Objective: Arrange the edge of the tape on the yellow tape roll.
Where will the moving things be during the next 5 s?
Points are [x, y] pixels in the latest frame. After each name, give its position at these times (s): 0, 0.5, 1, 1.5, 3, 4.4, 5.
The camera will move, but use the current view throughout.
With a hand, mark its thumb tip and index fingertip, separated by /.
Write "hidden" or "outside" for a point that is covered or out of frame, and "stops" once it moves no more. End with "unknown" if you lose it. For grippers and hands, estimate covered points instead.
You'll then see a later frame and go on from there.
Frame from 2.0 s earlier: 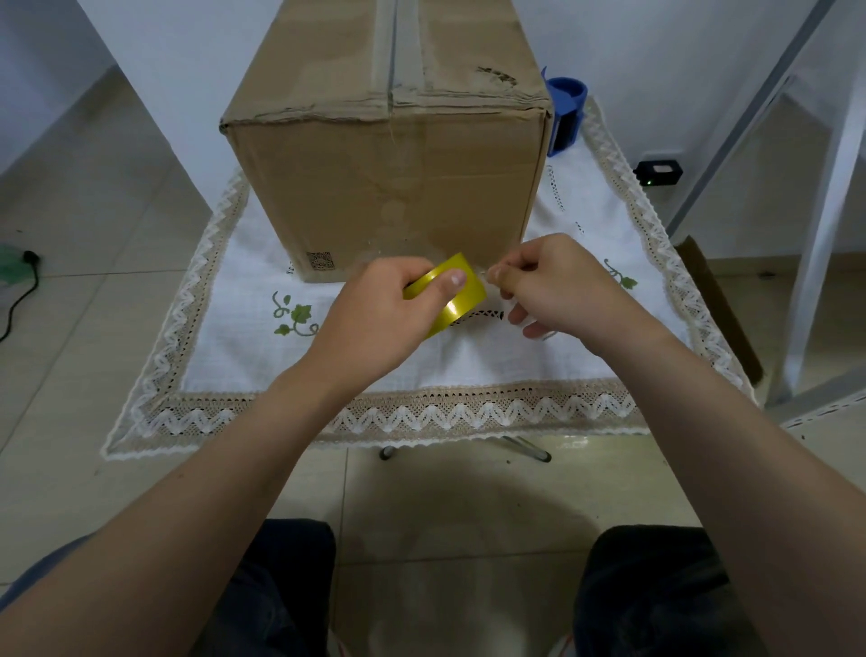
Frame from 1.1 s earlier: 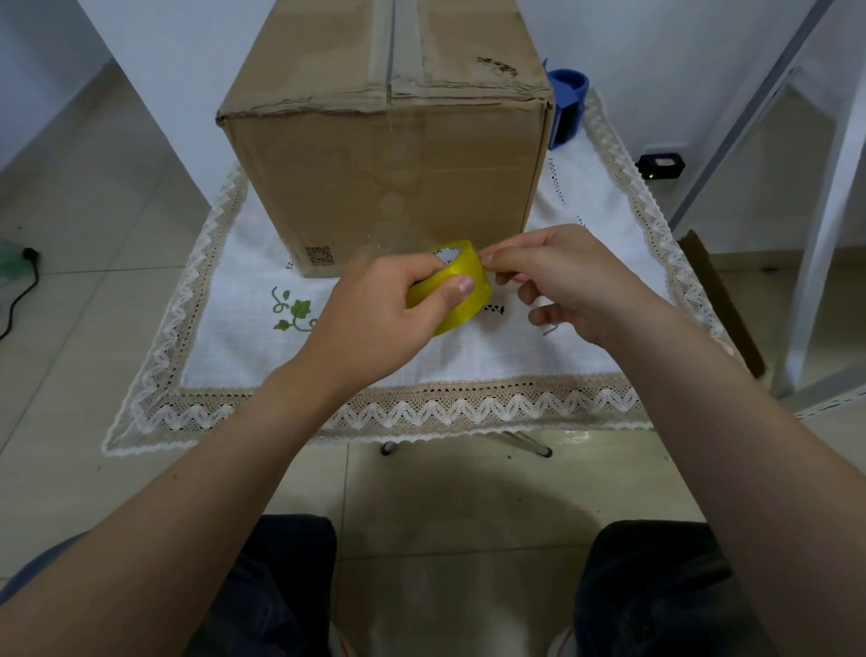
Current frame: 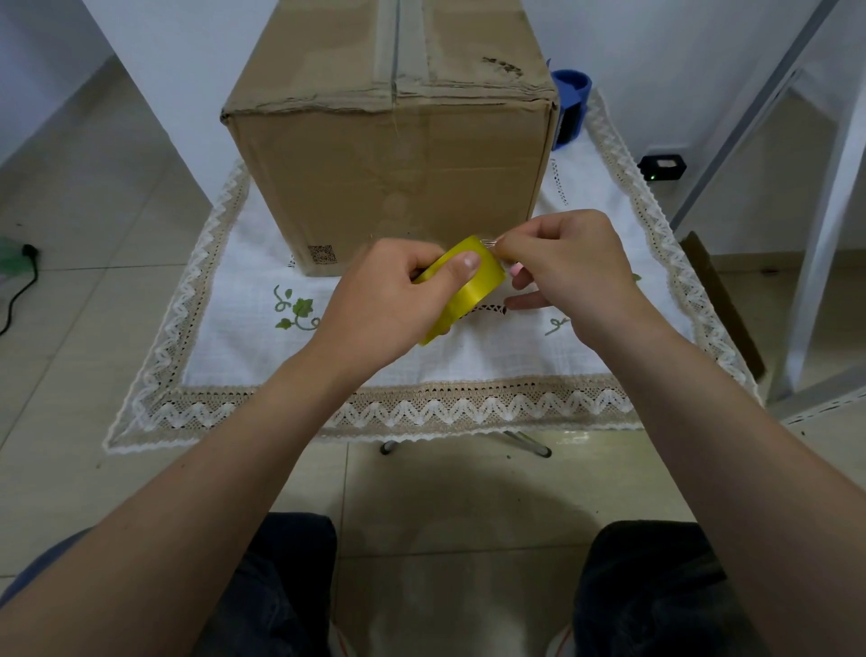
yellow tape roll: [461, 286] [450, 294] [451, 315] [443, 312] [455, 297] [449, 308] [433, 292]
left hand: [465, 247]/[444, 305] [454, 253]/[421, 309] [456, 256]/[460, 309] [457, 250]/[456, 306] [451, 245]/[466, 234] [457, 261]/[468, 271] [417, 233]/[435, 232]
right hand: [501, 249]/[495, 258] [502, 245]/[495, 251] [473, 249]/[478, 248] [472, 241]/[476, 245] [460, 210]/[481, 236] [505, 196]/[497, 232] [463, 240]/[463, 234]

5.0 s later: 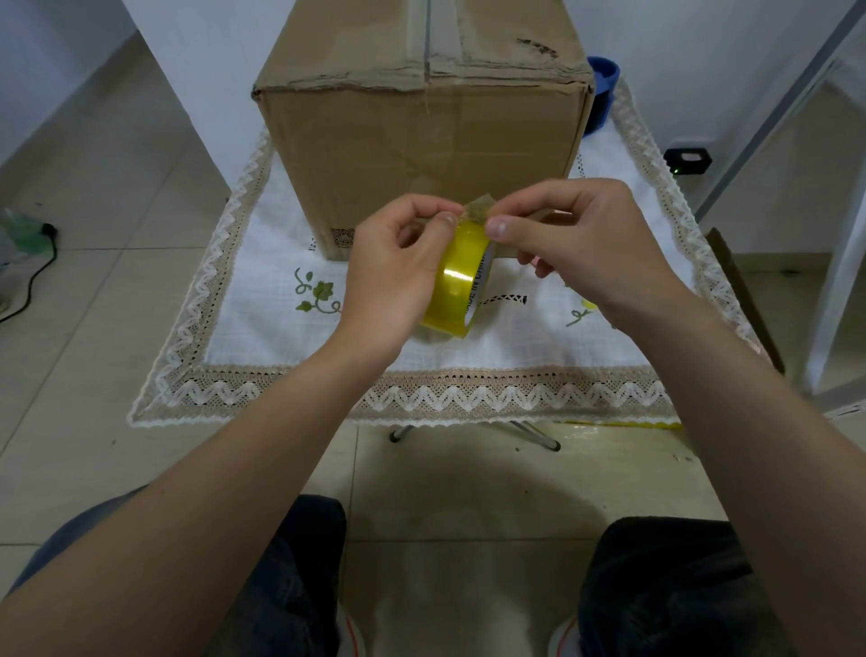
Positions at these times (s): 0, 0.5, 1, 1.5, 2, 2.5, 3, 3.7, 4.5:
yellow tape roll: [457, 278] [476, 280] [471, 274] [485, 266] [486, 263] [487, 256] [484, 261] [566, 239] [659, 212]
small pink cutter: [543, 263] [543, 263] [543, 263] [543, 263] [543, 263] hidden hidden hidden [572, 261]
left hand: [443, 217]/[462, 217] [473, 220]/[488, 223] [473, 221]/[481, 217] [492, 233]/[486, 200] [492, 256]/[479, 197] [494, 264]/[452, 233] [481, 247]/[483, 265] [532, 227]/[549, 248] [540, 260]/[558, 273]
right hand: [490, 225]/[491, 219] [504, 213]/[497, 218] [497, 204]/[490, 216] [501, 205]/[503, 213] [499, 217]/[500, 227] [488, 224]/[499, 254] [492, 228]/[487, 259] [554, 215]/[573, 252] [612, 242]/[627, 218]

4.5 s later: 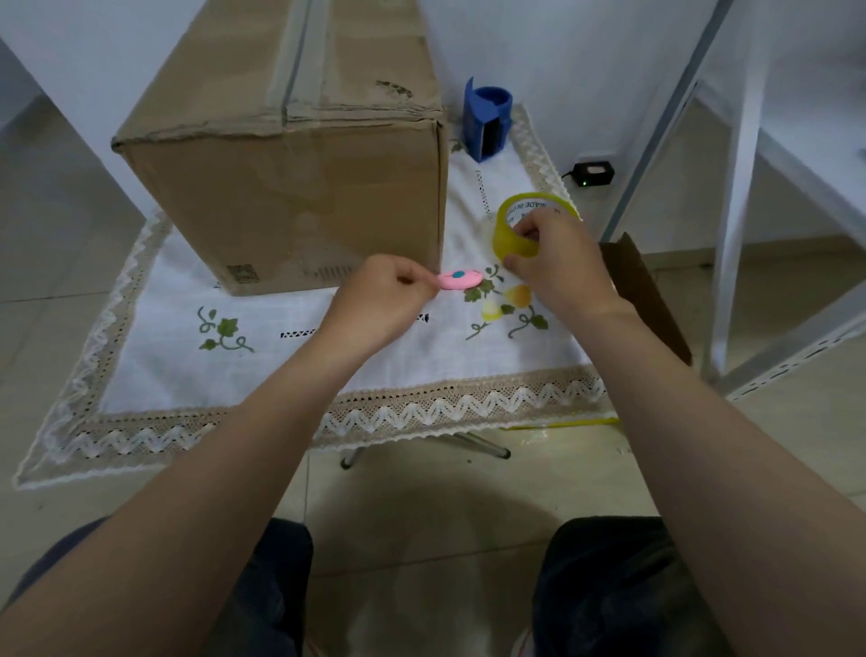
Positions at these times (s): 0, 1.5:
yellow tape roll: [530, 228] [562, 219]
small pink cutter: [459, 279] [479, 270]
left hand: [431, 279]/[448, 290] [295, 126]/[261, 81]
right hand: [505, 257]/[517, 233] [445, 147]/[459, 118]

